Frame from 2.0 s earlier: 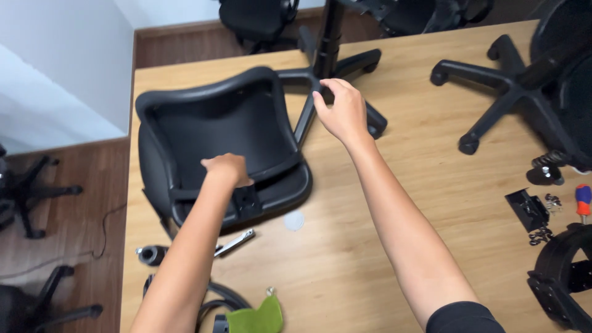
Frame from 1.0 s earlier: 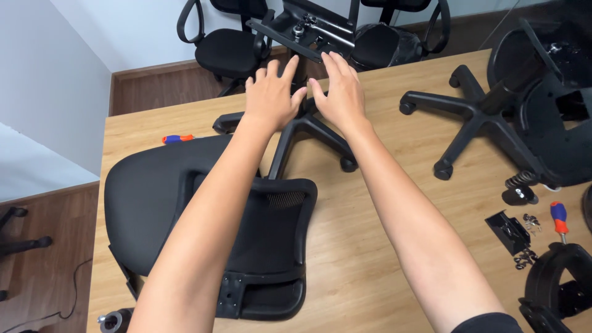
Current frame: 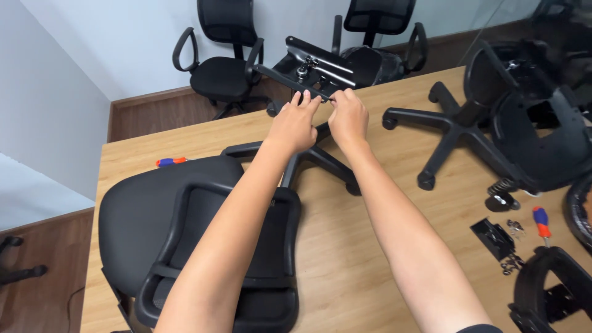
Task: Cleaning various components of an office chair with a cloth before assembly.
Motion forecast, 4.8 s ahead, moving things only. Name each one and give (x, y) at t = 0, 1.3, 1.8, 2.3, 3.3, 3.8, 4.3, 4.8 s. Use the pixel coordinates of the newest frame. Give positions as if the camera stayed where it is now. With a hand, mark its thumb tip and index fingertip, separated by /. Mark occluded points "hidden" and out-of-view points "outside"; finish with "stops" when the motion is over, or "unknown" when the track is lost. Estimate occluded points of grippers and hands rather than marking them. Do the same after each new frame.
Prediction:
black mesh chair backrest: (231, 257) (231, 257) (212, 281) (200, 284) (160, 214) (199, 191) (211, 185) (210, 193)
five-leg chair base with metal seat plate: (310, 116) (345, 240) (340, 265) (329, 256) (329, 256) (337, 249) (339, 244) (334, 247)
left hand: (309, 128)/(317, 95) (288, 291)/(288, 257) (242, 328)/(228, 311) outside (188, 245)/(168, 240) (232, 214)/(214, 212) (247, 210)/(229, 208) (244, 216)/(232, 203)
right hand: (334, 99)/(332, 100) (319, 281)/(333, 272) (249, 327)/(261, 323) outside/(223, 326) (204, 282)/(197, 248) (241, 255)/(239, 237) (256, 252)/(254, 231) (267, 266)/(270, 241)

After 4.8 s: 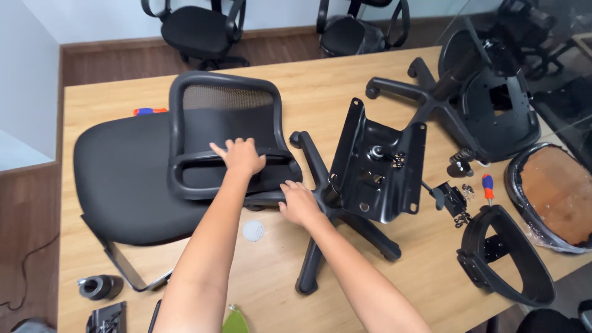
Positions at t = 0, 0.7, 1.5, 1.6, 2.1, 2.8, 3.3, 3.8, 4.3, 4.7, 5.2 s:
five-leg chair base with metal seat plate: (342, 190) (336, 206) (334, 252) (336, 257) (330, 256) (321, 257) (318, 241) stops
green cleaning cloth: (235, 322) (235, 322) (235, 322) (235, 322) (235, 322) (235, 322) (235, 322) outside (201, 326) (223, 329) (358, 330)
left hand: (262, 158)/(250, 146) (327, 168)/(321, 180) (307, 248)/(296, 237) (305, 258)/(293, 244) (310, 266)/(289, 249) (290, 258)/(275, 253) (199, 295)/(194, 295) outside outside outside outside
right hand: (281, 204)/(284, 183) (335, 243)/(339, 231) (375, 249)/(380, 224) (375, 252)/(380, 223) (373, 271)/(383, 235) outside/(337, 300) outside outside outside outside outside

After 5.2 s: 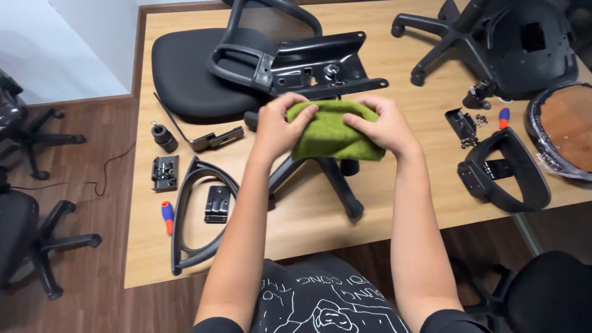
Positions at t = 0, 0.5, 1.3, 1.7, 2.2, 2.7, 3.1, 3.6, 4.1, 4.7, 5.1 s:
green cleaning cloth: (335, 131) (365, 156) (369, 180) (363, 173) (357, 180) (356, 178) (358, 166) (368, 176) (400, 140) (383, 163) (368, 165)
left hand: (314, 108)/(309, 105) (353, 143)/(343, 140) (360, 163)/(346, 163) (354, 158)/(339, 157) (350, 162)/(337, 162) (347, 160)/(334, 162) (349, 149)/(336, 150) (346, 153)/(336, 147) (348, 150)/(345, 148) (355, 153)/(355, 155) (352, 148)/(351, 149)
right hand: (347, 116)/(347, 109) (372, 137)/(372, 123) (365, 164)/(370, 167) (361, 160)/(365, 158) (357, 166)/(363, 165) (356, 163)/(359, 161) (356, 152)/(363, 153) (364, 166)/(372, 165) (402, 126)/(402, 131) (383, 134)/(370, 142) (362, 150)/(354, 153)

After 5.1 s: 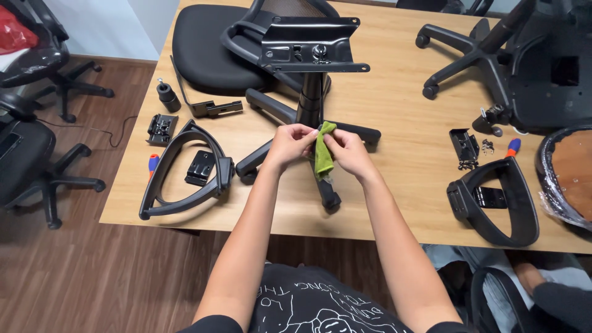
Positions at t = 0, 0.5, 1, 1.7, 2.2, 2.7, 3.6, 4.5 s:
green cleaning cloth: (324, 150) (332, 131) (321, 126) (318, 122) (316, 101) (321, 122) (321, 127) (344, 116)
right hand: (324, 136)/(318, 138) (342, 114)/(330, 121) (316, 106)/(321, 116) (322, 110)/(328, 120) (328, 77)/(323, 79) (321, 114)/(331, 120) (323, 105)/(315, 112) (359, 102)/(351, 104)

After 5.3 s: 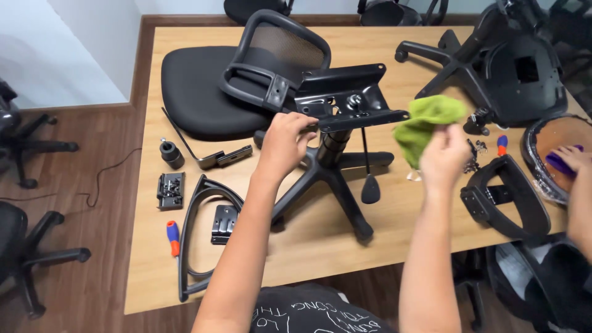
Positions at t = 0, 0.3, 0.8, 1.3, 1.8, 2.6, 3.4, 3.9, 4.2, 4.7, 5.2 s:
five-leg chair base with metal seat plate: (332, 144) (318, 145) (325, 148) (330, 142) (330, 144) (329, 143) (330, 144) stops
green cleaning cloth: (426, 125) (411, 123) (385, 122) (351, 129) (376, 122) (330, 132) (332, 135) (338, 150) (318, 147) (318, 155) (345, 139)
left hand: (313, 133)/(314, 120) (310, 129)/(309, 120) (307, 129)/(312, 125) (304, 126)/(310, 121) (302, 125)/(310, 121) (300, 125)/(307, 120) (302, 124)/(310, 121) (330, 139)/(335, 109) (315, 116)/(316, 108) (311, 115)/(309, 116) (346, 161)/(344, 139)
right hand: (437, 122)/(433, 118) (417, 127)/(416, 122) (387, 128)/(389, 113) (330, 138)/(325, 125) (381, 131)/(371, 114) (341, 138)/(331, 124) (343, 140)/(334, 132) (355, 130)/(344, 120) (356, 139)/(320, 135) (337, 150)/(323, 154) (353, 137)/(340, 126)

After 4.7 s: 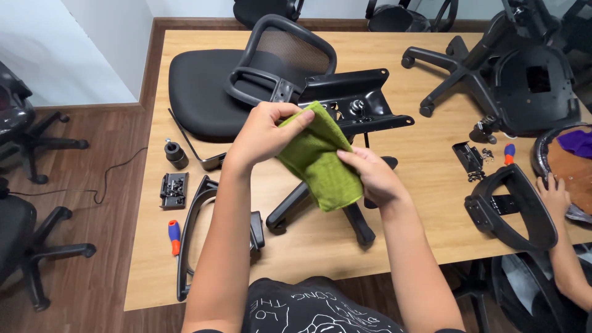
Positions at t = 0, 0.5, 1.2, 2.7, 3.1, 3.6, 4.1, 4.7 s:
green cleaning cloth: (319, 157) (347, 142) (392, 66) (324, 81) (317, 82) (312, 102) (310, 105) (317, 104)
left hand: (312, 117)/(311, 118) (346, 164)/(345, 142) (296, 97)/(293, 87) (290, 100)/(295, 94) stops
right hand: (339, 153)/(325, 156) (354, 141)/(342, 129) (395, 72)/(393, 51) (335, 110)/(311, 84) (321, 109)/(302, 84) (321, 124)/(298, 108) (314, 130)/(294, 115) (320, 131)/(303, 112)

